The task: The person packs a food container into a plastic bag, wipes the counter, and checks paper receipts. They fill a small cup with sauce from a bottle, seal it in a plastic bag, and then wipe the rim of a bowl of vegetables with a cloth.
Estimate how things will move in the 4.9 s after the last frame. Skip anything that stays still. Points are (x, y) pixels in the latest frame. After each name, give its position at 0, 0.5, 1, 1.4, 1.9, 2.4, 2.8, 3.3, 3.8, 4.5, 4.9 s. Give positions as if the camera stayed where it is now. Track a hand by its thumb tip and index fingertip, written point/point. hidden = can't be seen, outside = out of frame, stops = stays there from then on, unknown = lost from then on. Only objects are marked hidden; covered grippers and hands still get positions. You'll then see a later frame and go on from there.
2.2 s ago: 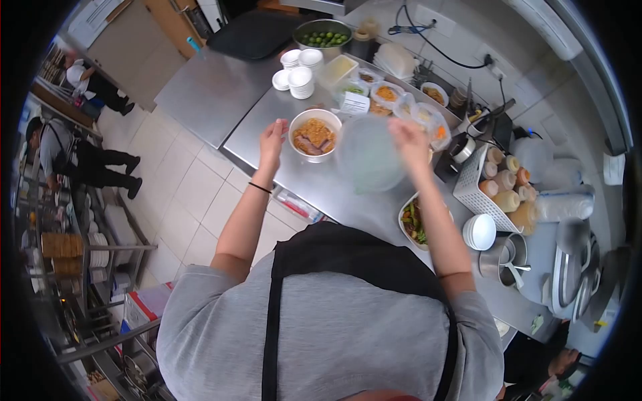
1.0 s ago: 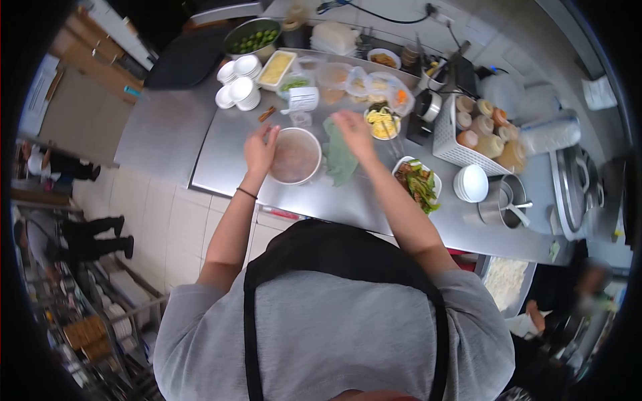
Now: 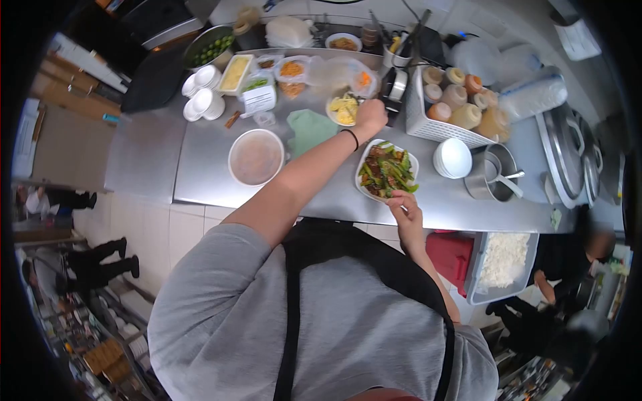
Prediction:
round white paper food container: (257, 157) (257, 157) (259, 158) (260, 158) (259, 158) (205, 156) (188, 138) stops
clear round plastic lid: (256, 157) (256, 157) (257, 158) (256, 159) (256, 159) (201, 156) (185, 138) stops
green cleaning cloth: (310, 130) (310, 130) (310, 130) (305, 143) (310, 131) (275, 150) (330, 208) (490, 244) (434, 187) stops
long metal spoon: (512, 175) (512, 175) (512, 175) (512, 175) (512, 175) (512, 175) (512, 175) (512, 175) (498, 175) (521, 191) (493, 195)
strip of clear tape: hidden (219, 134) (250, 155) (249, 157) (247, 158) (191, 160) hidden hidden hidden hidden hidden
left hand: (385, 111)/(382, 111) (225, 131)/(225, 130) (239, 143)/(239, 141) (248, 112)/(237, 98) (229, 154)/(228, 144) (179, 168)/(179, 164) (215, 136)/(213, 131) (356, 180)/(357, 170) (362, 144)/(362, 144) (370, 142)/(373, 140) (369, 149)/(370, 147)
right hand: (390, 202)/(387, 201) (285, 185)/(296, 182) (284, 170)/(291, 160) (310, 145)/(306, 140) (303, 128)/(301, 114) (268, 162)/(262, 151) (351, 227)/(336, 216) (494, 246)/(499, 238) (515, 170)/(513, 169) (535, 212)/(535, 206) (489, 226)/(494, 208)

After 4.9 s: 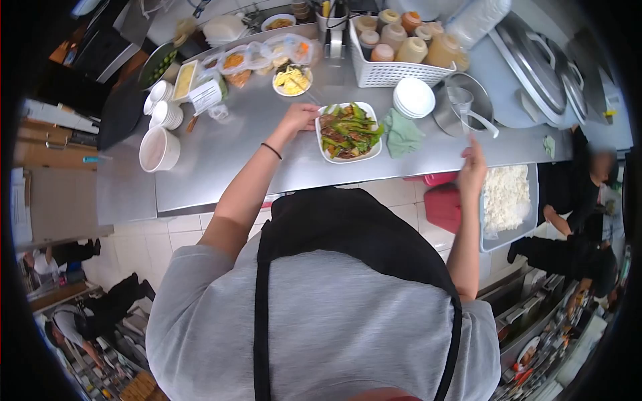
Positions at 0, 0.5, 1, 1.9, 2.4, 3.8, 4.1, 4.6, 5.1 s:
long metal spoon: (465, 122) (351, 122) (353, 125) (389, 121) (382, 118) (384, 118) (385, 120) (361, 116) (472, 114)
left hand: (318, 109)/(322, 108) (320, 103)/(322, 107) (319, 108)/(323, 107) (316, 129)/(316, 122) (315, 131)/(316, 123) (315, 130)/(316, 122) (315, 130)/(316, 123) (315, 130)/(316, 124) (318, 132)/(322, 122)
right hand: (469, 155)/(468, 133) (383, 148)/(369, 129) (384, 147)/(371, 131) (408, 156)/(403, 140) (398, 154)/(394, 134) (417, 145)/(406, 130) (411, 149)/(401, 133) (388, 138)/(376, 122) (492, 120)/(491, 113)

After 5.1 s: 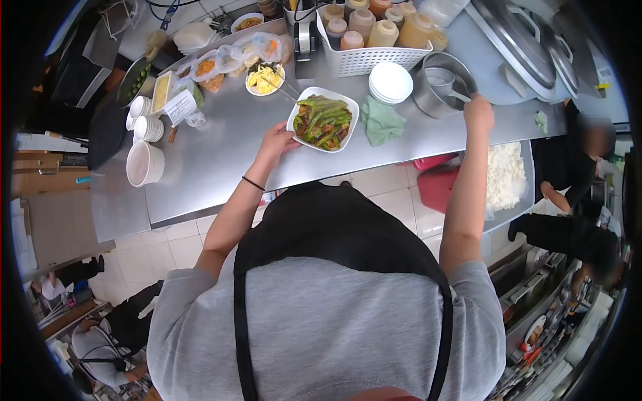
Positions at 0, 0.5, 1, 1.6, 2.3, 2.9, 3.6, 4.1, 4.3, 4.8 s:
green cleaning cloth: (382, 120) (382, 120) (278, 103) (285, 126) (328, 129) (305, 137) (315, 129) (323, 134) (315, 134) (298, 136)
square white bowl of vegetables: (322, 119) (278, 141) (259, 151) stops
long metal spoon: (454, 94) (437, 100) stops
left hand: (293, 129)/(297, 118) (245, 150)/(252, 137) (225, 148)/(233, 135) (225, 150)/(233, 137) (215, 144)/(213, 137) (245, 121)/(252, 115) (228, 135)/(236, 126) (227, 148)/(230, 145) (242, 123)/(245, 110) (225, 139)/(228, 132)
right hand: (476, 99)/(474, 92) (388, 119)/(389, 115) (273, 117)/(269, 114) (295, 144)/(288, 145) (334, 128)/(336, 120) (289, 126)/(286, 123) (292, 134)/(279, 134) (335, 114)/(333, 111) (311, 119)/(312, 112) (287, 121)/(283, 119)

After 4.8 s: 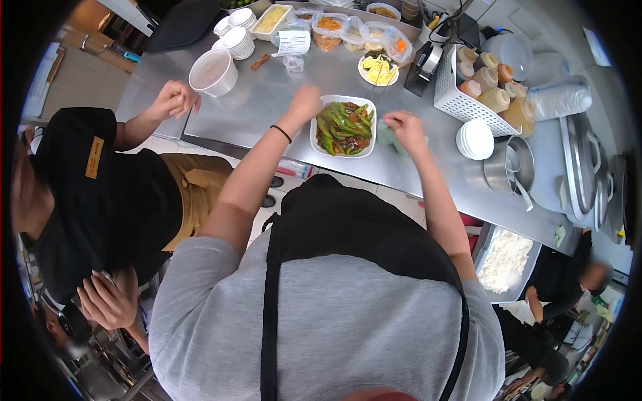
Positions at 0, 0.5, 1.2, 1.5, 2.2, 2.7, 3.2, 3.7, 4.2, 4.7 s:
green cleaning cloth: (391, 138) (390, 149) (390, 148) (397, 151) (281, 104) (315, 151) (327, 152) (355, 133) (322, 110) (338, 111)
square white bowl of vegetables: (343, 126) (342, 126) (340, 127) (322, 128) (241, 132) (254, 97) (304, 93) (278, 110) stops
left hand: (317, 99)/(321, 95) (315, 100)/(319, 94) (306, 110)/(309, 105) (289, 130)/(293, 121) (216, 154)/(223, 143) (227, 121)/(236, 111) (272, 115)/(281, 106) (257, 129)/(262, 122) stops
right hand: (389, 120)/(386, 116) (384, 135)/(377, 133) (383, 148)/(381, 148) (390, 150)/(397, 137) (270, 119)/(275, 98) (318, 154)/(311, 147) (335, 123)/(327, 124) (346, 106)/(353, 106) (316, 98)/(305, 94) (338, 91)/(339, 85)

